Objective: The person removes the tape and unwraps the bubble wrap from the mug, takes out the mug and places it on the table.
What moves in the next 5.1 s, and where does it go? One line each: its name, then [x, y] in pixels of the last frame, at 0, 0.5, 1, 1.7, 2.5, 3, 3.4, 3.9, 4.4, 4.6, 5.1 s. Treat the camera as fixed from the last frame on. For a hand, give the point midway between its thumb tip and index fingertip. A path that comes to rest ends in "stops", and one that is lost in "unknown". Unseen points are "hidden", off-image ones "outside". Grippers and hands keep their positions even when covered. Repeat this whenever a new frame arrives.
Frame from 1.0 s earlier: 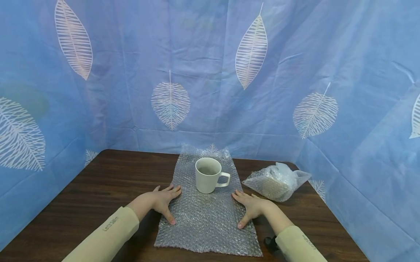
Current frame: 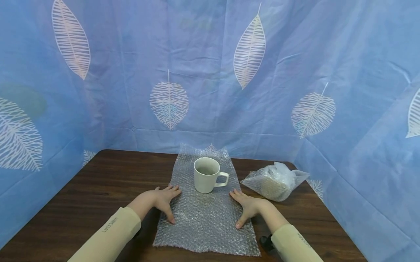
left hand: [184, 205] [187, 199] [189, 185] [192, 165] [198, 164] [201, 170] [204, 170] [207, 171] stops

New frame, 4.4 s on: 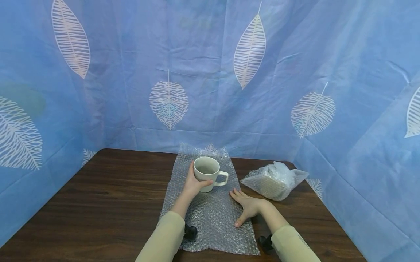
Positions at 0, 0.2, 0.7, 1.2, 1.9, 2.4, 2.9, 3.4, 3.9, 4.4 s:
white ceramic mug: [207, 175] [206, 174] [206, 175] [205, 174] [200, 172] [196, 168] [188, 166] [178, 164] [167, 165] [159, 165]
left hand: [208, 169] [208, 170] [209, 170] [208, 169] [203, 167] [197, 163] [191, 160] [181, 159] [170, 161] [161, 160]

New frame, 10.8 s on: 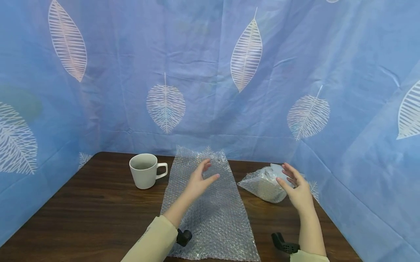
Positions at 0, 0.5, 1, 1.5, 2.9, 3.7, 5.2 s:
bubble-wrapped mug: [271, 183] [271, 183] [271, 183] [271, 183] [272, 183] [270, 184] [263, 174]
left hand: [220, 166] [231, 171] [238, 174] [247, 178] [259, 187] [267, 190] [260, 177]
right hand: [285, 170] [296, 171] [305, 175] [311, 181] [300, 185] [298, 188] [290, 179]

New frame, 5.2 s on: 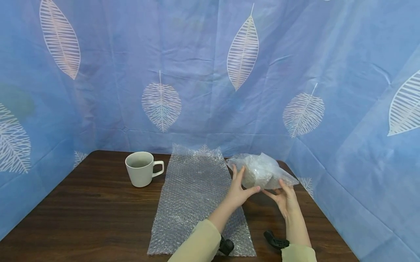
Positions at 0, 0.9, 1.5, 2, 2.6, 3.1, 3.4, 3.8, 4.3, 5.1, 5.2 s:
bubble-wrapped mug: [259, 171] [247, 169] [234, 167] [224, 168] [216, 168] [208, 169] [206, 170] [205, 174] [204, 176] stops
left hand: [256, 175] [243, 172] [228, 171] [218, 172] [210, 172] [202, 173] [200, 174] [199, 177] stops
right hand: [285, 176] [272, 171] [259, 169] [250, 169] [241, 170] [232, 170] [230, 171] [229, 174] [228, 176] stops

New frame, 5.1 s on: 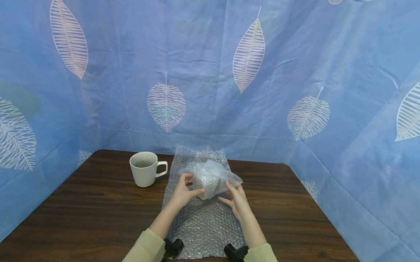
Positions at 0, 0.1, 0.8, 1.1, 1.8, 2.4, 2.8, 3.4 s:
right hand: [233, 179] [234, 179] [239, 175] [239, 173] [222, 168] [209, 168] [205, 169] [206, 172]

